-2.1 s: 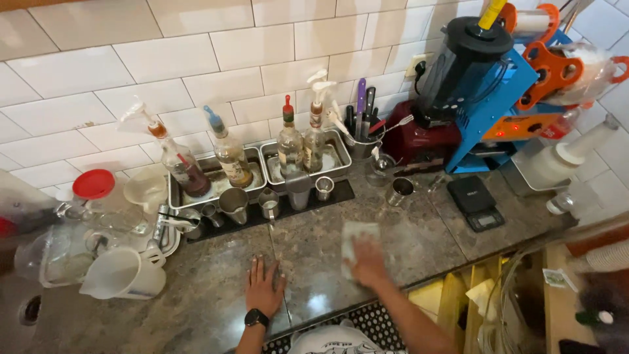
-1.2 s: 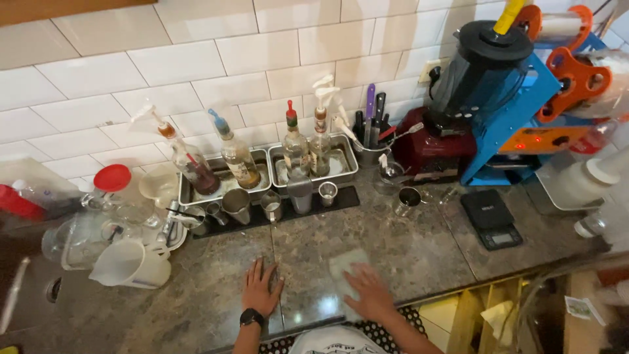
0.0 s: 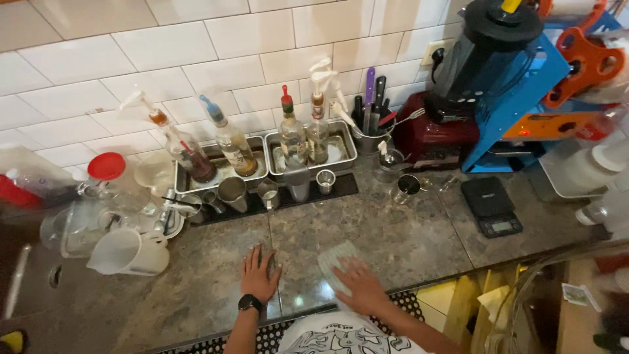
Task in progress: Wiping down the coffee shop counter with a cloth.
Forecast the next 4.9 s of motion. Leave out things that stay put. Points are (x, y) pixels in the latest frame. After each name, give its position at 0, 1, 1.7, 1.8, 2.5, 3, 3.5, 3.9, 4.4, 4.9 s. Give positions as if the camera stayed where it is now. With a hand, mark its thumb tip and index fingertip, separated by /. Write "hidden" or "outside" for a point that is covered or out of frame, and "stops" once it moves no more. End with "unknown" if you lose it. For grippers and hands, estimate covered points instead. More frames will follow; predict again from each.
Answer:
pale green checked cloth: (344, 273) (364, 242) (357, 252) (356, 264) (373, 266) (331, 278) (334, 236) (374, 256) (357, 275) (357, 264)
right hand: (335, 292)/(333, 266) (349, 249)/(355, 227) (341, 254)/(349, 231) (341, 269)/(343, 246) (363, 272)/(361, 248) (319, 287)/(318, 262) (318, 240)/(327, 221) (359, 258)/(363, 238) (343, 281)/(345, 258) (341, 270)/(343, 247)

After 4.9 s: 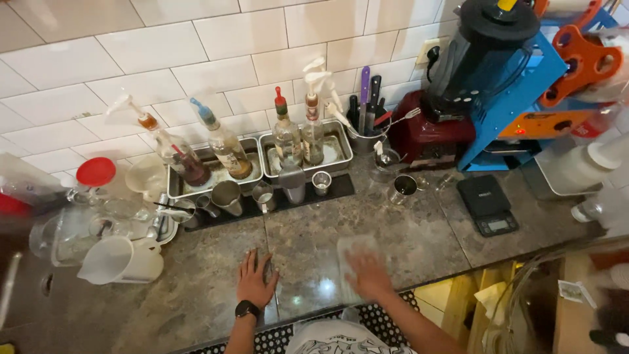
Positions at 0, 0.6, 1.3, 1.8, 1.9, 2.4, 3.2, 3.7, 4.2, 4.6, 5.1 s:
pale green checked cloth: (359, 267) (363, 269) (345, 279) (328, 261) (331, 277) (352, 250) (375, 273) (356, 273) (340, 250) (354, 259) (304, 252)
left hand: (278, 272)/(270, 253) (279, 270)/(271, 253) (278, 270)/(271, 253) (279, 271)/(269, 253) (277, 270)/(269, 254) (279, 271)/(270, 253) (276, 271)/(267, 254) (277, 270)/(269, 253) (278, 270)/(270, 255) (276, 269)/(269, 253) (315, 268)/(307, 247)
right hand: (343, 275)/(345, 250) (349, 275)/(349, 250) (334, 293)/(326, 271) (316, 270)/(314, 246) (322, 290)/(315, 266) (339, 255)/(344, 232) (365, 279)/(363, 255) (344, 277)/(343, 254) (329, 258)/(330, 235) (342, 261)/(342, 240) (340, 238)/(337, 227)

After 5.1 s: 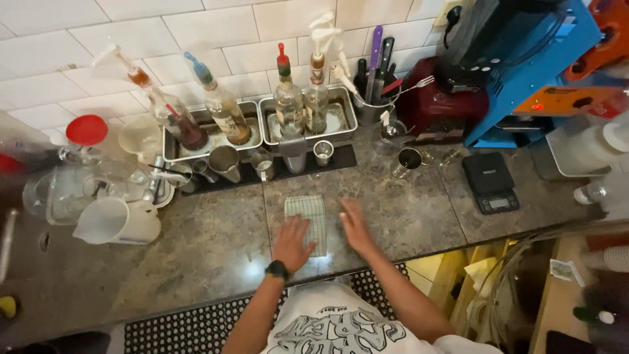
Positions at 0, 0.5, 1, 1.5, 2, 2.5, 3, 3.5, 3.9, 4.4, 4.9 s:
pale green checked cloth: (305, 225) (271, 234) (312, 238) (305, 215) (333, 231) stops
clear plastic cup: (294, 154) (294, 154) (294, 154) (294, 154) (294, 154) (294, 150) (318, 166) (352, 171) (362, 166) (378, 155) (378, 154)
left hand: (315, 241)/(308, 219) (293, 234)/(281, 221) (331, 251)/(327, 225) (326, 218)/(312, 198) (345, 234)/(341, 213) (303, 161)/(280, 127) (332, 173)/(309, 148) (363, 183)/(345, 155) (374, 176)/(353, 149) (387, 173)/(365, 135) (334, 159)/(318, 142)
right hand: (342, 212)/(340, 201) (387, 222)/(398, 204) (386, 218)/(399, 202) stops

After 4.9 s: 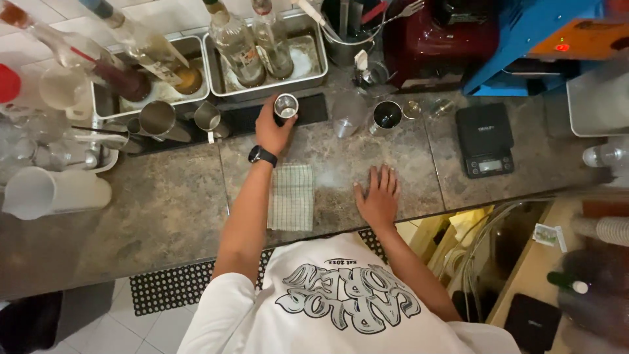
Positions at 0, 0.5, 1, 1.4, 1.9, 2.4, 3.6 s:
pale green checked cloth: (290, 198) (290, 198) (285, 199) (250, 189) (279, 199) (287, 202) (295, 215)
small steel cup with bright rim: (285, 107) (317, 128) stops
small steel milk pitcher: (210, 120) (210, 120) (210, 120) (210, 120) (210, 120) (211, 115) (224, 221)
left hand: (298, 116)/(277, 94) (325, 139)/(311, 115) (307, 203)/(303, 182) (276, 184)/(265, 164) (231, 171)/(212, 152) (229, 123)/(194, 105) (217, 225)/(212, 203)
right hand: (355, 184)/(372, 166) (356, 183)/(372, 165) (353, 184)/(371, 166) (355, 183)/(372, 166) (287, 212)/(290, 189) (275, 206)/(281, 184) (289, 217)/(303, 205)

